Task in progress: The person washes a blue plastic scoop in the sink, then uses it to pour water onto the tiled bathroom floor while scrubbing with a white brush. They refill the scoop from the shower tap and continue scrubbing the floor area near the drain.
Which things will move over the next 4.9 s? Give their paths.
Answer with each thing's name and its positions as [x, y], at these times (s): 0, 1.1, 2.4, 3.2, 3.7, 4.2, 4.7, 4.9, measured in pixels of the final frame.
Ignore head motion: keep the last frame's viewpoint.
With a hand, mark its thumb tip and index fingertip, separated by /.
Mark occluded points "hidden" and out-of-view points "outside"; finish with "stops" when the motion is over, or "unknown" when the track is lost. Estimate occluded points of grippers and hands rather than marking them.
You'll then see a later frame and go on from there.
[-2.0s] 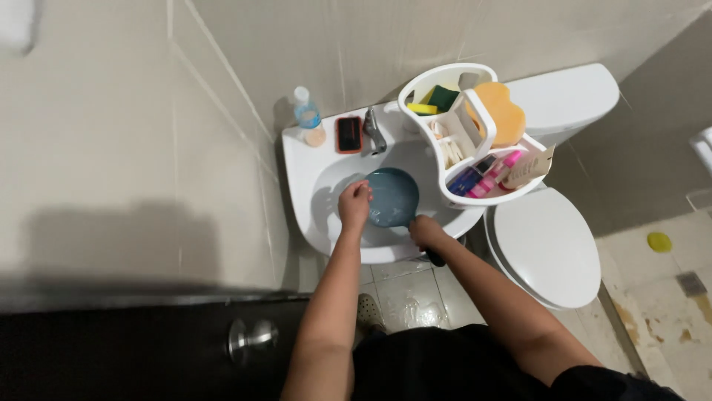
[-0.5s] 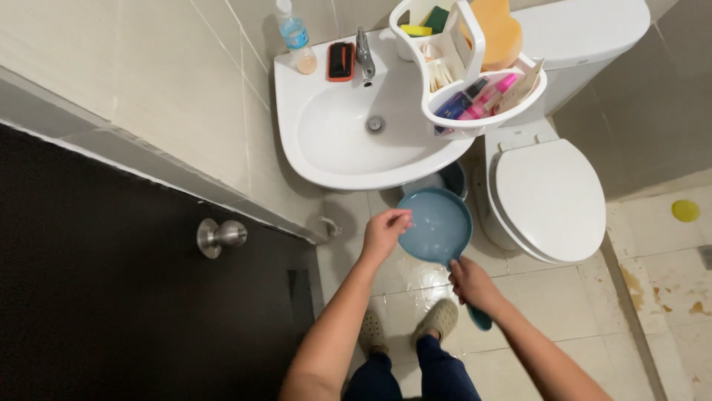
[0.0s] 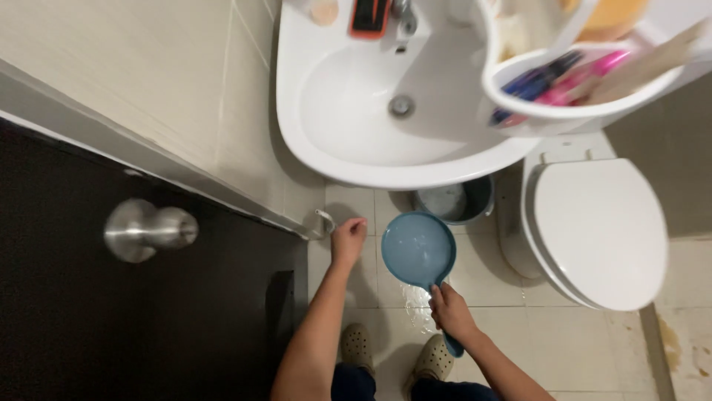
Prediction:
blue plastic scoop: [418, 250] [422, 254] outside outside outside outside outside outside
white scrub brush: [325, 221] [367, 244] outside outside outside outside outside outside
left hand: [363, 225]/[364, 221] [361, 248]/[356, 243] outside outside outside outside outside outside
right hand: [432, 286]/[434, 301] [431, 280]/[432, 291] outside outside outside outside outside outside

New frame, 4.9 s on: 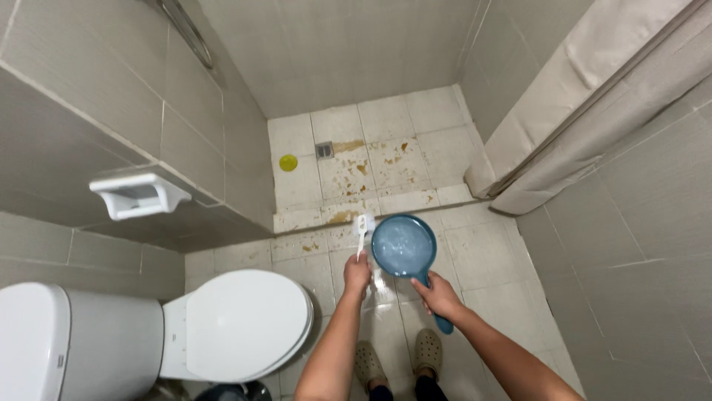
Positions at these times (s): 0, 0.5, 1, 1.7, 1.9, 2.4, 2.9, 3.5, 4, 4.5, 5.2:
blue plastic scoop: [403, 246] [379, 234] [366, 230] [418, 237] [428, 233] [429, 217] [403, 181] [401, 159] [431, 169] [437, 182] [443, 194]
white scrub brush: [362, 235] [349, 228] [347, 207] [372, 218] [382, 211] [383, 205] [370, 182] [355, 163] [369, 172] [392, 190] [417, 196]
left hand: [363, 253]/[368, 259] [353, 229]/[356, 236] [335, 223]/[342, 231] [366, 234]/[371, 242] [378, 228]/[381, 236] [383, 220]/[387, 228] [369, 198]/[374, 203] [355, 180]/[358, 182] [373, 186]/[372, 188] [388, 198]/[385, 207] [409, 210]/[408, 208]
right hand: [411, 283]/[418, 288] [388, 267]/[399, 273] [377, 258]/[385, 266] [427, 264]/[436, 271] [437, 262]/[445, 269] [438, 244]/[445, 248] [412, 204]/[419, 207] [408, 180]/[413, 186] [438, 189]/[444, 194] [444, 201]/[447, 205] [446, 212]/[448, 216]

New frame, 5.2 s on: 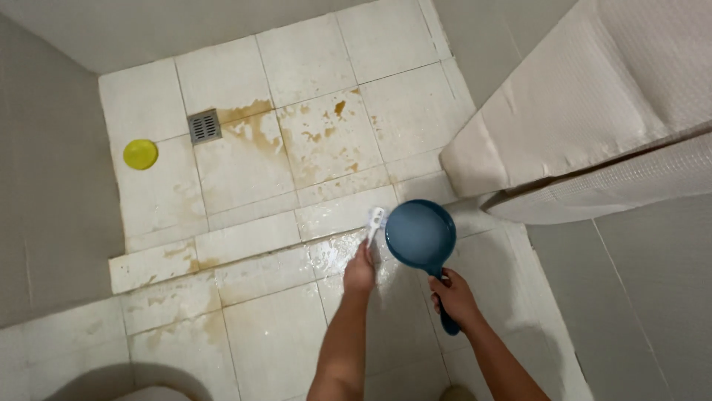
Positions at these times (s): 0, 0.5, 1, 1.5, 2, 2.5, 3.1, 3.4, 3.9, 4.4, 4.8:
blue plastic scoop: [421, 234] [441, 233] [446, 228] [450, 231] [429, 227] [387, 238] [307, 240] [281, 242] [234, 258] [227, 246] [200, 253]
white scrub brush: [374, 225] [376, 190] [420, 192] [422, 177] [368, 209] [321, 238] [259, 242] [254, 253] [228, 272] [183, 268] [166, 273]
left hand: [363, 254]/[361, 247] [372, 209]/[371, 206] [400, 206]/[398, 201] [419, 199]/[417, 188] [350, 236]/[348, 226] [318, 265]/[317, 253] [268, 271]/[263, 260] [248, 282]/[247, 271] [223, 288]/[218, 281] [200, 291]/[194, 282] [171, 303]/[168, 293]
right hand: [429, 275]/[432, 274] [444, 278]/[444, 280] [451, 270]/[451, 269] [453, 271]/[454, 271] [438, 271]/[441, 268] [401, 275]/[406, 271] [329, 277]/[336, 268] [301, 278]/[308, 270] [256, 287]/[264, 281] [252, 278]/[263, 272] [223, 280]/[233, 272]

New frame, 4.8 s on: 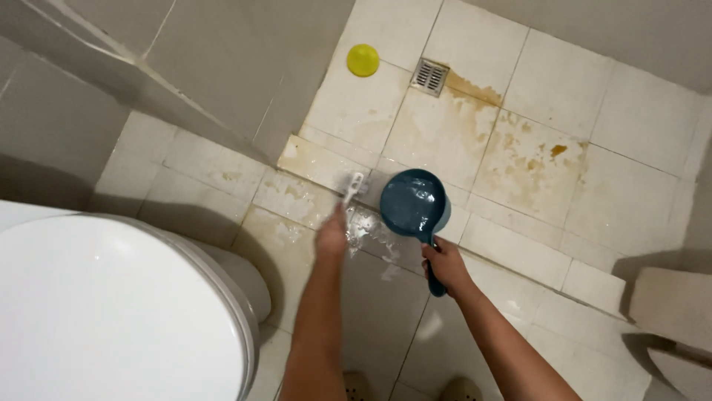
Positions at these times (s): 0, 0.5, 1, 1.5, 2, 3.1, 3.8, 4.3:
blue plastic scoop: [415, 204] [382, 191] [356, 185] [354, 162] [357, 146] [442, 175] [353, 96] [305, 45]
white scrub brush: [353, 188] [339, 180] [288, 162] [291, 164] [284, 157] [387, 189] [228, 90] [237, 55]
left hand: [340, 217]/[338, 205] [320, 211]/[318, 200] [283, 187]/[284, 177] [286, 185]/[287, 179] [282, 181]/[280, 168] [375, 220]/[375, 200] [222, 151]/[212, 130] [237, 132]/[233, 107]
right hand: [423, 244]/[424, 240] [394, 230]/[399, 225] [374, 217]/[379, 213] [366, 187]/[372, 186] [367, 171]/[369, 171] [446, 222]/[448, 217] [364, 154]/[370, 147] [310, 106]/[318, 101]

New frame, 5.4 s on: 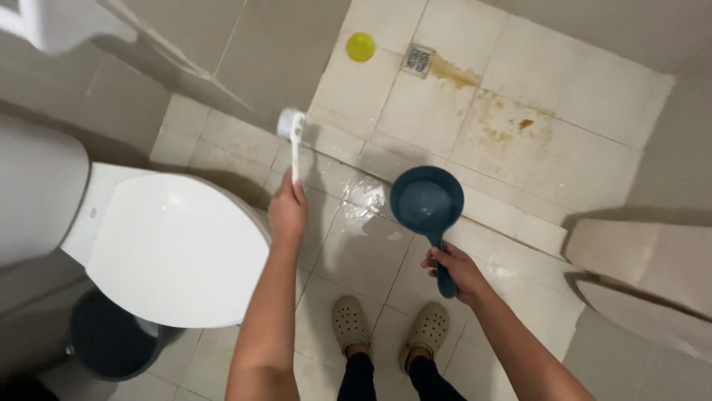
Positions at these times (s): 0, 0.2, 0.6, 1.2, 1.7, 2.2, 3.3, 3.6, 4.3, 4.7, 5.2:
blue plastic scoop: [427, 200] [452, 209] [522, 245] [644, 292] [693, 316] [710, 347] outside outside outside outside outside
white scrub brush: [295, 139] [337, 160] [397, 183] [623, 270] outside [603, 206] [687, 155] [678, 117] [668, 72] [638, 83] [641, 67]
left hand: [300, 182]/[291, 169] [333, 200]/[326, 188] [390, 228]/[382, 215] [583, 326]/[568, 298] [662, 343]/[629, 296] [550, 267]/[520, 227] [639, 193]/[623, 163] [644, 158]/[622, 136] [641, 110]/[620, 96] [615, 115]/[595, 104] [617, 97]/[597, 87]
right hand: [431, 248]/[430, 244] [459, 264]/[456, 259] [535, 309]/[530, 299] [667, 380]/[639, 355] outside/[684, 378] outside [710, 340]/[702, 330] outside outside outside outside

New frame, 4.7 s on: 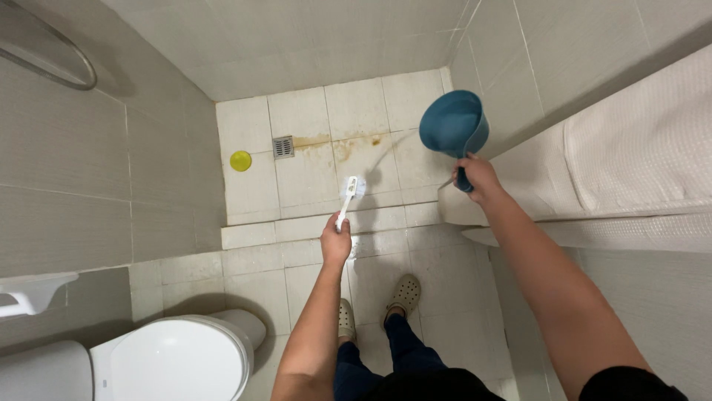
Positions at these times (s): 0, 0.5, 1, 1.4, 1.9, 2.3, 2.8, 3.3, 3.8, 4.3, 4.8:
blue plastic scoop: [454, 125] [453, 154] [458, 135] [456, 122] [445, 101] [437, 86] [425, 72] [418, 51] outside [384, 22] [304, 70]
white scrub brush: [349, 197] [349, 187] [353, 167] [363, 140] [359, 112] [354, 100] [346, 106] [340, 97] [343, 75] [322, 72] [237, 83]
left hand: [345, 220]/[341, 213] [344, 209]/[339, 203] [346, 188]/[341, 184] [356, 158]/[352, 153] [349, 133]/[347, 128] [341, 119]/[340, 116] [335, 121]/[334, 120] [333, 108]/[332, 110] [341, 88]/[338, 91] [322, 87]/[318, 89] [241, 106]/[250, 115]
right hand: [457, 164]/[459, 157] [455, 183]/[453, 184] [462, 167]/[463, 165] [457, 155]/[457, 155] [437, 132]/[439, 132] [431, 114]/[431, 116] [418, 99]/[426, 98] [411, 75]/[417, 76] [406, 33]/[416, 21] [394, 51]/[397, 50] [321, 101]/[324, 107]

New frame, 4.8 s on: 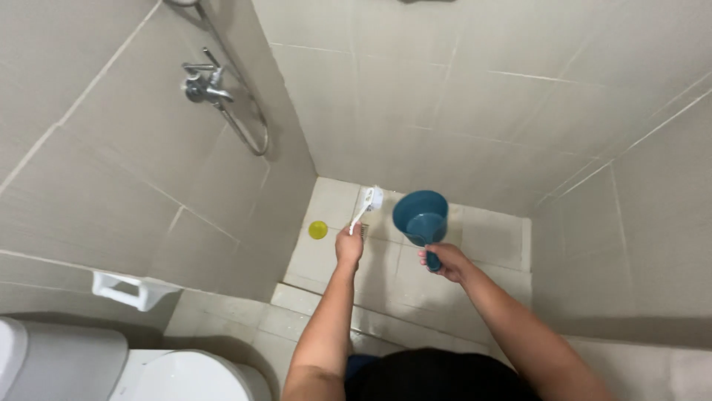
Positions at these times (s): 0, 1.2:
blue plastic scoop: [421, 217] [275, 171]
white scrub brush: [365, 206] [255, 194]
left hand: [360, 224]/[361, 231] [282, 216]/[277, 213]
right hand: [424, 246]/[423, 249] [273, 210]/[286, 206]

